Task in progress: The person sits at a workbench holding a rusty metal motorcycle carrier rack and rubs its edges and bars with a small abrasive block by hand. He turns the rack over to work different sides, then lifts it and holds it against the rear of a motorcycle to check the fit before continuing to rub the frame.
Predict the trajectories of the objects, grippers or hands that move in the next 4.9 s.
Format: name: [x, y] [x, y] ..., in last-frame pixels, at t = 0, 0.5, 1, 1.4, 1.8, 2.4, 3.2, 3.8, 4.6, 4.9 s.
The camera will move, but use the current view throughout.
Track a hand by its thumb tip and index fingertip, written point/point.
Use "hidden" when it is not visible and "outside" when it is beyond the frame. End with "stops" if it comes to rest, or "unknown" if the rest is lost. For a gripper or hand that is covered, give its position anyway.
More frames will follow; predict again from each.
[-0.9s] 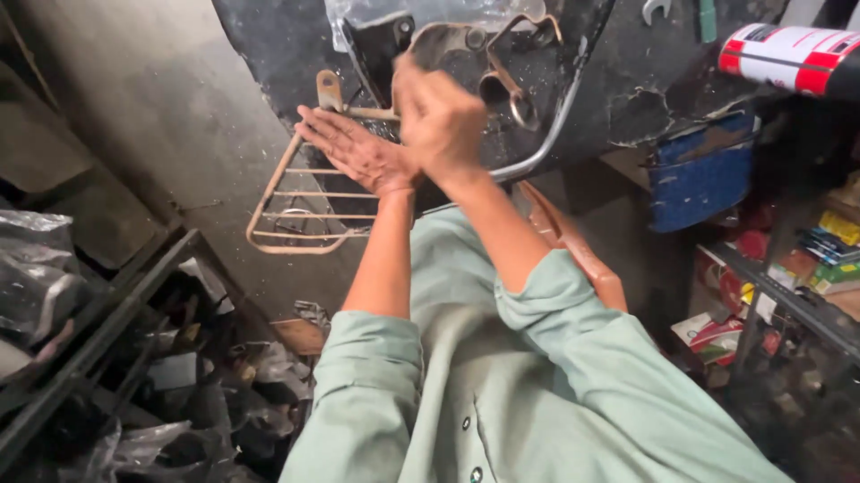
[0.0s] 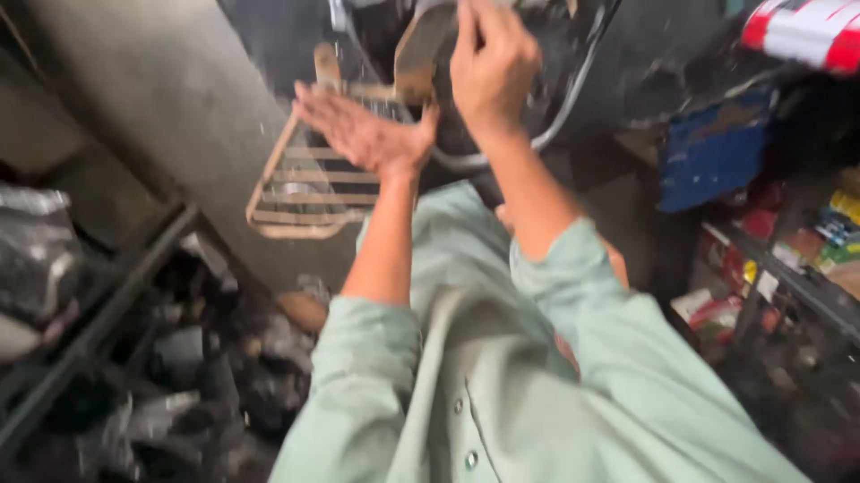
rusty metal motorcycle carrier rack: [336, 161] [342, 171] [339, 154] [341, 158] [339, 162] [337, 165] [340, 159] [336, 153] [404, 249] [393, 292]
small brown abrasive block: [468, 13] [432, 60] [462, 38] [486, 22] [484, 21] [481, 19] [553, 83] [560, 232] [564, 227] [497, 227]
left hand: [434, 98]/[311, 98] [435, 94]/[309, 90] [439, 88]/[311, 77] [437, 87]/[309, 84] [435, 93]/[310, 83] [430, 90]/[303, 85] [445, 85]/[314, 72] [435, 84]/[304, 50] [387, 184]/[238, 114] [339, 224]/[170, 118]

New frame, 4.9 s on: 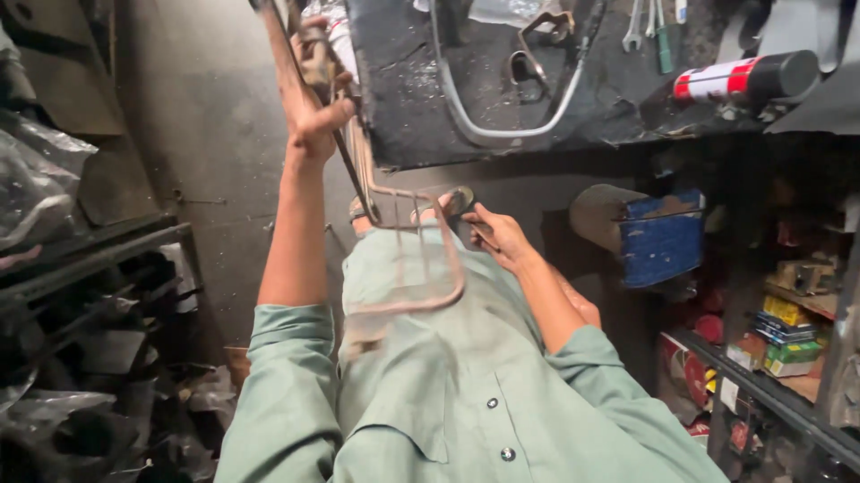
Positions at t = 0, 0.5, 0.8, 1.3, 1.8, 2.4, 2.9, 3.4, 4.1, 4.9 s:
rusty metal motorcycle carrier rack: [376, 201] [385, 148] [470, 162] [447, 143] [454, 156] [443, 148] [395, 156] [387, 163] [397, 166] [403, 172]
small brown abrasive block: [480, 233] [465, 199] [496, 230] [490, 217] [505, 215] [506, 254] [507, 146] [448, 61] [484, 80] [475, 95]
left hand: [350, 110]/[266, 10] outside [337, 59]/[414, 63] [375, 141]/[376, 142] [370, 183]/[369, 139] [369, 143]/[373, 135] [319, 104]/[330, 110] [330, 127]/[332, 131] [322, 126]/[328, 131] [411, 105]/[374, 89]
right hand: [480, 208]/[465, 221] [502, 196]/[471, 189] [504, 221]/[513, 206] [493, 219]/[497, 206] [503, 220]/[512, 207] [517, 234]/[504, 241] [505, 157]/[504, 134] [452, 65]/[452, 58] [478, 83]/[479, 72] [477, 77]/[469, 83]

